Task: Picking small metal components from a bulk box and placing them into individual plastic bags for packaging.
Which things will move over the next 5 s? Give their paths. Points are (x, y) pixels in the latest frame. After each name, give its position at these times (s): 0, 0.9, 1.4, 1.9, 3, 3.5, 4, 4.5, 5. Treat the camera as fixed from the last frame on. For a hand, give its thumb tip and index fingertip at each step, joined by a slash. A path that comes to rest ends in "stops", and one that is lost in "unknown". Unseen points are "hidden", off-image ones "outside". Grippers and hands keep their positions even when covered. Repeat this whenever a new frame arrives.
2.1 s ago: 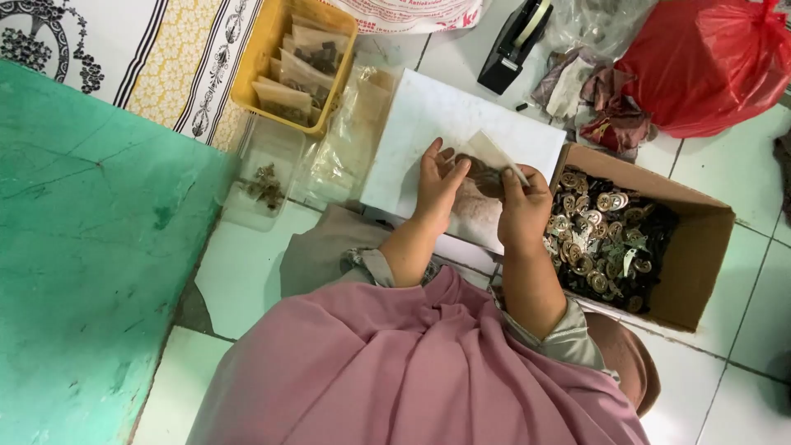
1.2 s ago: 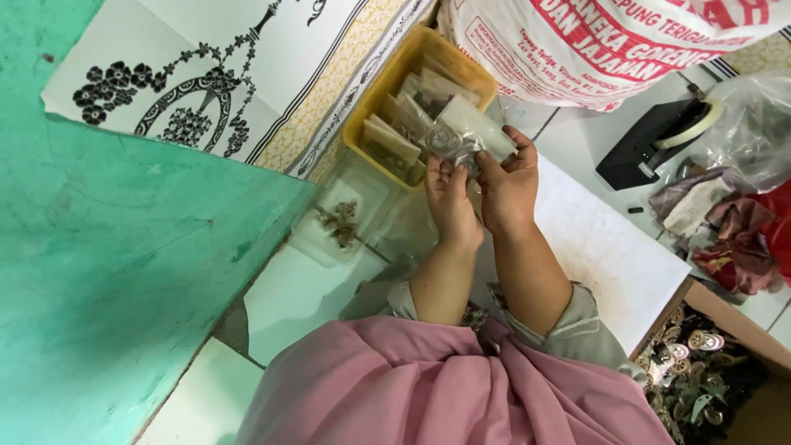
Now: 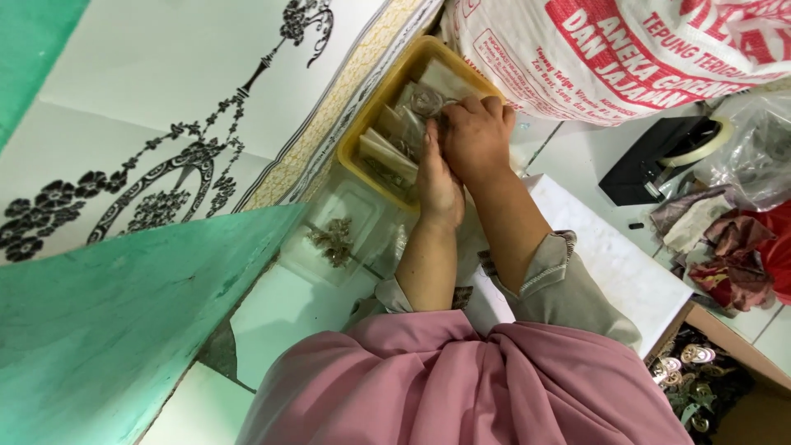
clear plastic bag of metal discs: (436, 94) outside stops
red patterned cloth rag: (732, 266) (732, 266) (732, 266) (732, 266) outside (591, 386) outside outside outside
left hand: (427, 132)/(429, 112) (601, 383)/(624, 335) (585, 378)/(612, 350) (601, 387)/(617, 390) (592, 373)/(615, 357) (579, 301)/(582, 295) outside outside outside
right hand: (445, 117)/(442, 115) (566, 337)/(601, 318) (573, 364)/(594, 344) (625, 389)/(622, 398) outside outside outside/(659, 426) outside outside

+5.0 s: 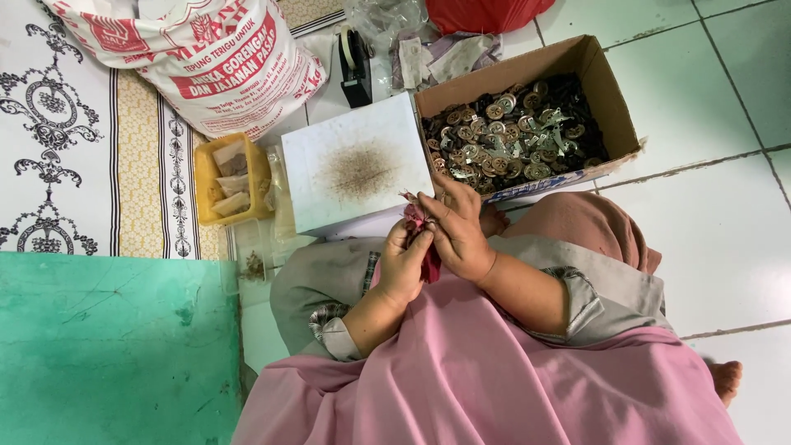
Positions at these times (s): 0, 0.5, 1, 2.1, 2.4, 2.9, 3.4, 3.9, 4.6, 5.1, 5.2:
red patterned cloth rag: (419, 231) (422, 236) (427, 232) (414, 239) (414, 238) (410, 227) (413, 231) (415, 235) (413, 216) (427, 222) (433, 221)
left hand: (430, 233)/(427, 226) (416, 234)/(426, 233) (425, 236)/(432, 241) (403, 223)/(409, 204) (405, 219)/(414, 228) (408, 222)/(412, 218) (400, 211)/(412, 228) (403, 223)/(411, 209) (386, 225)/(421, 209) (414, 241)/(452, 233) (403, 241)/(454, 228)
right hand: (432, 222)/(419, 193) (433, 237)/(410, 211) (434, 220)/(414, 221) (424, 239)/(406, 216) (422, 240)/(416, 226) (422, 239)/(405, 225) (414, 260)/(413, 246) (421, 244)/(414, 231) (426, 229)/(412, 214) (444, 206)/(446, 222) (451, 201)/(451, 220)

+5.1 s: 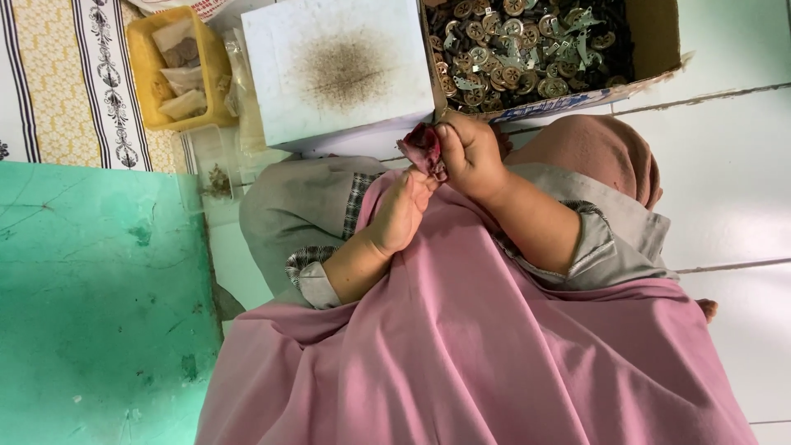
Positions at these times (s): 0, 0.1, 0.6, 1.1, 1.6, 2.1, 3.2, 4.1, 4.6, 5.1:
red patterned cloth rag: (423, 148) (428, 144) (434, 147) (478, 109) (429, 156) (410, 194) (417, 152) (441, 52) outside outside
left hand: (400, 167)/(445, 159) (387, 168)/(449, 153) (379, 174)/(442, 148) (365, 174)/(438, 144) (390, 186)/(442, 180) (420, 173)/(377, 125) (401, 160)/(411, 150) (415, 56)/(410, 37) (420, 49)/(418, 23) (441, 185)/(445, 171)
right hand: (441, 126)/(440, 146) (448, 118)/(445, 143) (446, 145)/(428, 129) (499, 91)/(476, 79) (443, 129)/(444, 150) (420, 184)/(414, 179) (414, 182)/(388, 175) (423, 69)/(431, 59) (452, 22)/(446, 13) (478, 143)/(472, 137)

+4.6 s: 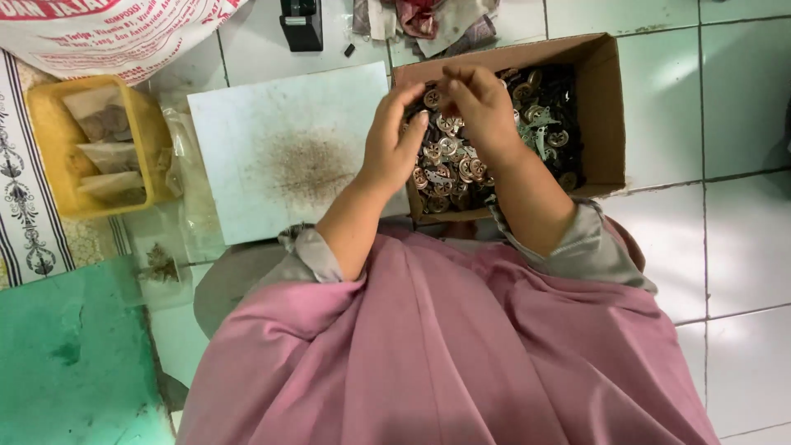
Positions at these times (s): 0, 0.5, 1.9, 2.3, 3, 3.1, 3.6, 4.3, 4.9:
left hand: (424, 119)/(422, 89) (434, 241)/(438, 226) (430, 242)/(442, 220) (456, 209)/(455, 198) (435, 163)/(440, 164) (434, 163)/(439, 165) (431, 166)/(436, 165) (439, 167)/(445, 157) (456, 181)/(463, 164)
right hand: (454, 85)/(446, 74) (470, 198)/(464, 190) (454, 216)/(454, 213) (472, 195)/(471, 188) (441, 202)/(434, 171) (441, 203)/(433, 172) (434, 188)/(431, 170) (550, 144)/(554, 134) (555, 149)/(556, 148)

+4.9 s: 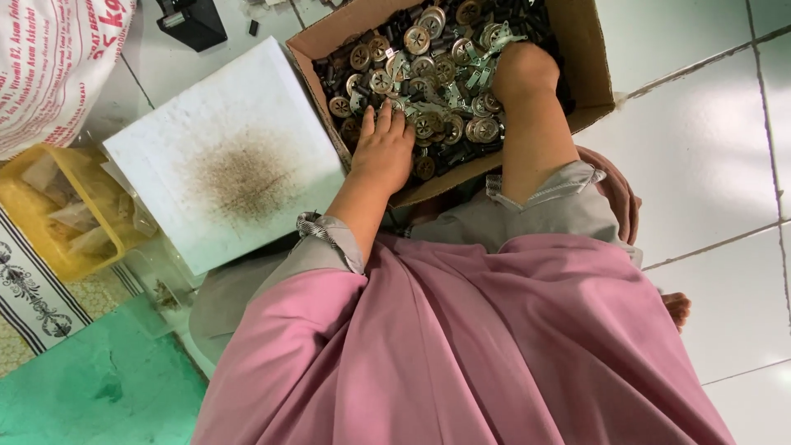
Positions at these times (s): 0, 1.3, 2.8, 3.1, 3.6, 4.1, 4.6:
flat tapered metal lever: hidden (309, 134) (248, 119) (248, 119) (248, 119) hidden hidden
left hand: (401, 148)/(406, 126) (303, 139)/(297, 128) (358, 121)/(360, 116) (358, 118)/(362, 116) (264, 145)/(261, 138) (263, 146)/(248, 129) (292, 142)/(282, 128)
right hand: (514, 75)/(517, 73) (332, 132)/(321, 126) (392, 135)/(396, 117) (391, 127)/(387, 114) (293, 133)/(278, 128) (277, 133)/(271, 127) (296, 133)/(281, 121)

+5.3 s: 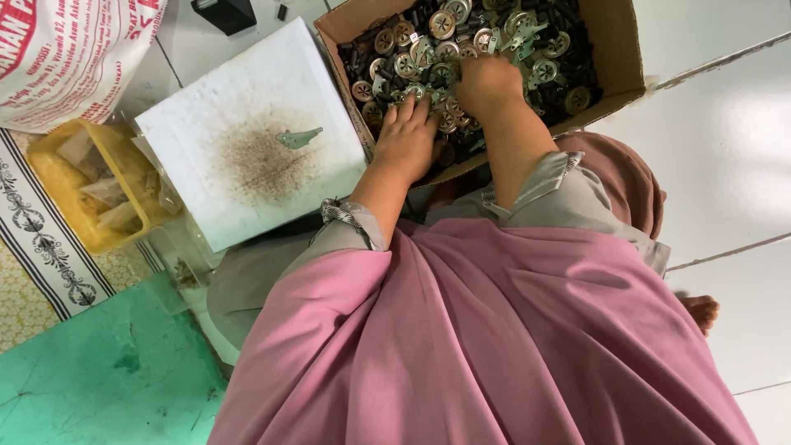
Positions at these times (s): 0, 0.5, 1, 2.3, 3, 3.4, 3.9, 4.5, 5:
flat tapered metal lever: hidden hidden (435, 78) (319, 137) (320, 139) (320, 139) (320, 139) hidden hidden
flat tapered metal lever: hidden hidden hidden hidden hidden hidden (413, 103) (309, 146) (320, 142)
left hand: (432, 144)/(435, 113) (434, 127)/(437, 111) (419, 147)/(424, 133) (342, 169)/(321, 140) (437, 154)/(429, 125) (438, 151)/(426, 132) (413, 153)/(411, 118) (321, 172)/(310, 157) (337, 164)/(323, 144)
right hand: (464, 88)/(473, 74) (469, 89)/(464, 82) (453, 88)/(447, 78) (323, 147)/(313, 140) (464, 109)/(469, 98) (471, 105)/(465, 92) (423, 114)/(412, 87) (324, 150)/(319, 137) (336, 151)/(324, 142)

